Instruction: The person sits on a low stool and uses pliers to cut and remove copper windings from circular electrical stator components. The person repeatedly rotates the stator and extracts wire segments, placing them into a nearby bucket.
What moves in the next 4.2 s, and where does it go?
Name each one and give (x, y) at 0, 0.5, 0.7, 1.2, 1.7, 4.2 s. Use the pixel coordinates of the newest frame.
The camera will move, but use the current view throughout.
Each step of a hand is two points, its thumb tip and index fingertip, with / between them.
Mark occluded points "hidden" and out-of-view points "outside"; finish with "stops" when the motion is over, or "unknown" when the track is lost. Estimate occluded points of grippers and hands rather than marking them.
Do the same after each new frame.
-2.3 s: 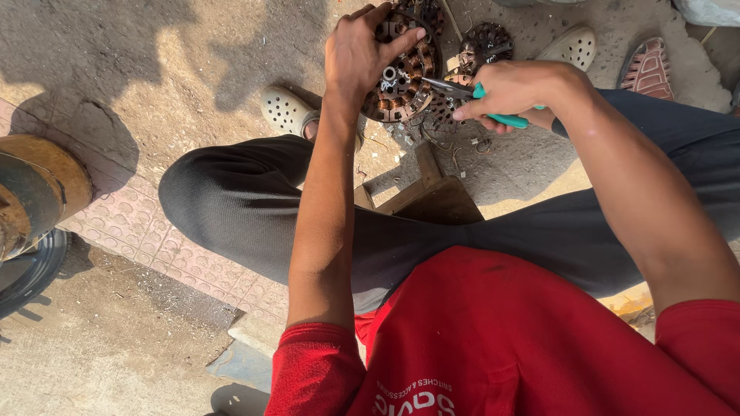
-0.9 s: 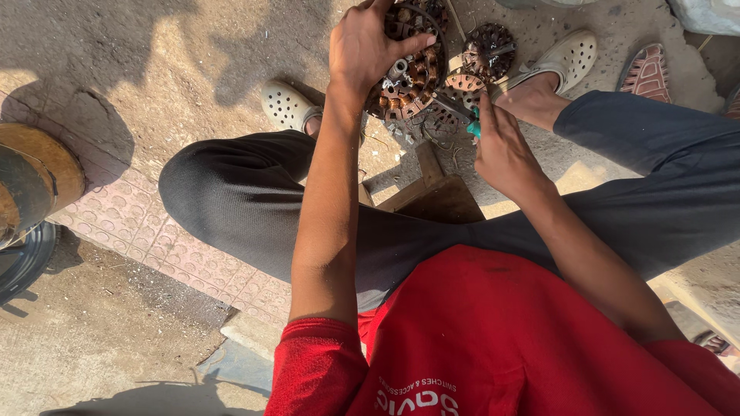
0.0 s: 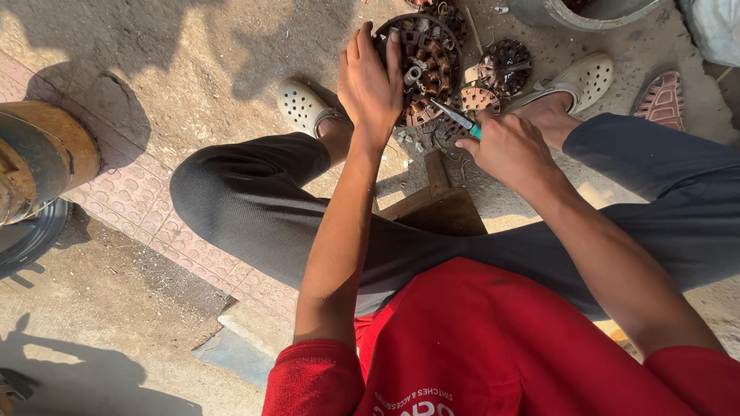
teal-handled pliers: (469, 126) (464, 137) (470, 115) (474, 112) (479, 110) (451, 113)
large round stator with copper windings: (423, 76) (425, 73) (420, 59) (420, 44) (416, 58) hidden
left hand: (392, 38)/(368, 25) (401, 33)/(372, 29) (404, 19)/(383, 33) (398, 2)/outside (389, 32)/(364, 31) outside
right hand: (460, 147)/(483, 134) (459, 149)/(454, 157) (458, 132)/(469, 132) (437, 93)/(454, 63) (493, 130)/(498, 108) (447, 116)/(434, 120)

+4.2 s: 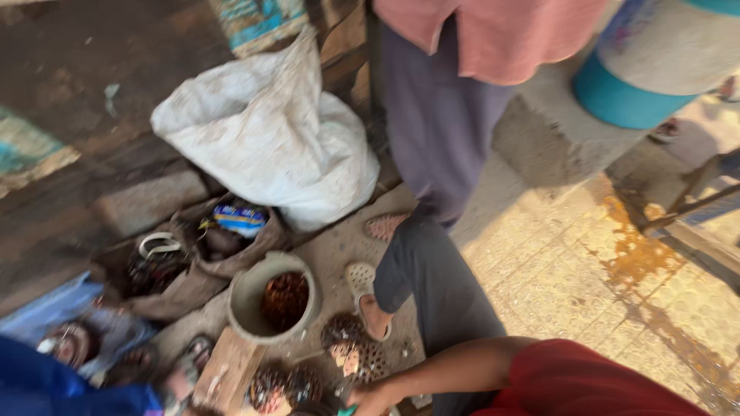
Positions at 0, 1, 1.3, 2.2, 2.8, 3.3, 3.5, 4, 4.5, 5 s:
teal-handled pliers: (346, 410) (336, 339) (331, 353) (337, 403) (343, 394) (359, 384) (357, 383) (352, 390) (350, 386) (339, 388)
left hand: (274, 384)/(277, 394) outside outside outside outside outside outside outside stops
right hand: outside (350, 357)/(339, 356) (348, 363)/(337, 366) (351, 394)/(351, 380) (352, 394)/(340, 388) (374, 384)/(345, 389) (368, 392)/(360, 389) (381, 388)/(366, 384) (371, 380)/(348, 390) (360, 390)/(346, 401)

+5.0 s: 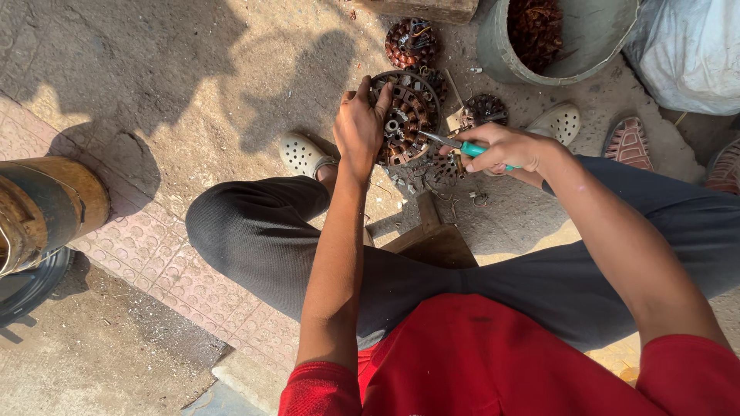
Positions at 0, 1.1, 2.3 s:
teal-handled pliers: (461, 146) (477, 132) (459, 148)
left hand: (388, 87)/(364, 77) (392, 85)/(360, 81) (399, 92)/(396, 128)

